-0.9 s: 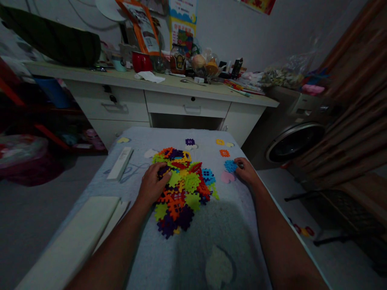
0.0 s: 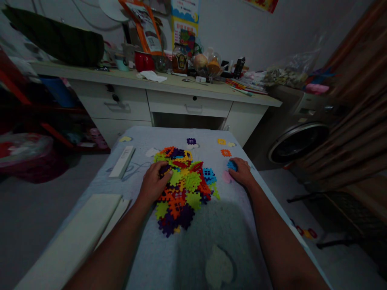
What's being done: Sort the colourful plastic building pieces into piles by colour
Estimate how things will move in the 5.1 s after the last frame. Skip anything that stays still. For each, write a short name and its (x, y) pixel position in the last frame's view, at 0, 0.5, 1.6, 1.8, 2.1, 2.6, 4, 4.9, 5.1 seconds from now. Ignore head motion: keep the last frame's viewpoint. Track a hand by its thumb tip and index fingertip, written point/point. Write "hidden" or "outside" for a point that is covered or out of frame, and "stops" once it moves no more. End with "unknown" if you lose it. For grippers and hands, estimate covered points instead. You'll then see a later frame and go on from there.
blue perforated square piece: (209, 173) (208, 173) (241, 164) stops
purple gear piece: hidden hidden (209, 174) (209, 174) (209, 174) (208, 172) (190, 141) stops
left hand: (171, 171)/(168, 164) (171, 171)/(168, 165) (170, 171)/(168, 164) (171, 171)/(169, 164) (171, 171)/(169, 165) (171, 171)/(169, 165) (158, 165)/(158, 163) (161, 167)/(156, 159) (162, 167)/(157, 161)
right hand: (230, 170)/(229, 160) (208, 179)/(205, 169) (238, 163)/(242, 162) (238, 162)/(242, 161) (222, 171)/(217, 165) (216, 176)/(210, 174) (193, 141)/(192, 139) (176, 155)/(171, 152) (192, 151)/(188, 148)

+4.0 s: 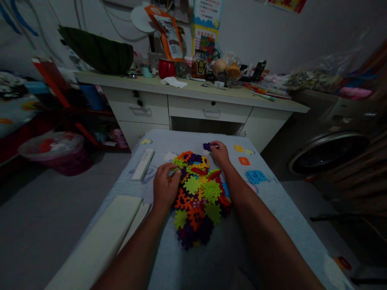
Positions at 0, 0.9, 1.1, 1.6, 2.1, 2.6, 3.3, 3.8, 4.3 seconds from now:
yellow gear piece: (205, 164) (205, 164) (205, 164) (208, 166) (221, 157) (244, 147) stops
right hand: (211, 147)/(209, 145) (196, 162)/(190, 158) (211, 158)/(207, 155) (213, 168)/(210, 166) (228, 156)/(229, 153) (247, 146)/(247, 146) (242, 147)/(244, 148) (233, 148)/(232, 147) (201, 164)/(200, 162)

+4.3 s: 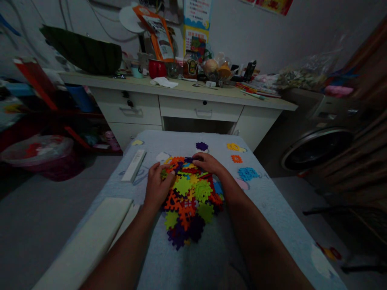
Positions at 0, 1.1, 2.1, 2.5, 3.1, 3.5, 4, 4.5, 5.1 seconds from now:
small purple toothed piece: (194, 160) (204, 151) (201, 147) (201, 147) hidden hidden hidden hidden hidden
dark purple toothed piece: hidden (191, 162) (191, 162) (190, 160) (207, 146) stops
lime green gear piece: (207, 175) (207, 175) (207, 175) (207, 175) (207, 175) (207, 175) (207, 175) (204, 174) (205, 164)
right hand: (193, 163)/(192, 161) (206, 158)/(206, 155) (198, 158)/(196, 155) (193, 164)/(191, 161) (209, 150)/(210, 147) (208, 150)/(209, 147) (206, 157)/(207, 157) (199, 178)/(203, 171) (206, 167)/(201, 158)

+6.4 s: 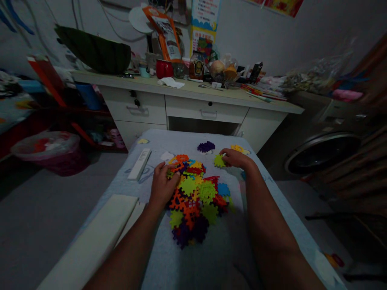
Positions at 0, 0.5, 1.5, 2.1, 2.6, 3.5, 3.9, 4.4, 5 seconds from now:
lime green gear piece: (220, 161) (258, 190) (261, 194) (263, 197) (265, 201) stops
red square frame piece: (212, 180) (212, 180) (212, 180) (212, 180) (217, 176) (271, 208) (275, 225) (275, 225) (279, 228)
right hand: (225, 160)/(219, 157) (261, 187)/(256, 183) (258, 201)/(260, 191) (232, 184)/(229, 180) (224, 177)/(221, 175) (280, 213)/(277, 208) (284, 234)/(279, 225) (267, 225)/(272, 219) (231, 198)/(225, 193)

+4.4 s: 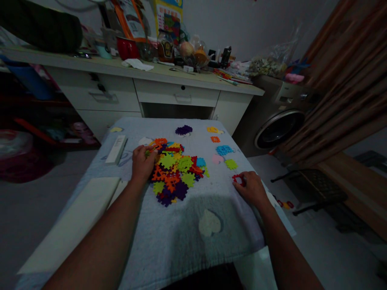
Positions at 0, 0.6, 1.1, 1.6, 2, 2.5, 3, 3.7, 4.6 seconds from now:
blue solid square piece: (201, 162) (202, 162) (206, 161) (220, 148) stops
red toothed frame piece: hidden hidden (194, 160) (194, 160) (194, 160) (194, 160) (197, 159) (234, 163) (241, 176)
right hand: (234, 181)/(238, 177) (207, 168)/(201, 164) (213, 162)/(210, 161) (226, 147)/(224, 146) (225, 150)/(223, 149) (205, 155)/(202, 152) (200, 162)/(195, 159) (239, 161)/(237, 160) (244, 171)/(241, 169)

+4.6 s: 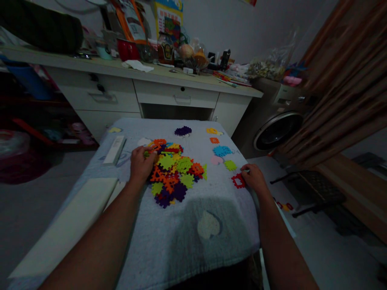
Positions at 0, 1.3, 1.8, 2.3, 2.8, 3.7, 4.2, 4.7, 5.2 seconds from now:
lime green triangular piece: (204, 172) (225, 161) (227, 163) stops
orange gear piece: (197, 169) (197, 169) (197, 169) (197, 169) (197, 169) (214, 145) (214, 142) stops
right hand: (243, 172)/(241, 170) (230, 158)/(226, 159) (234, 161)/(230, 160) (231, 162)/(230, 161) (207, 172)/(201, 164) (221, 144)/(217, 143) unknown

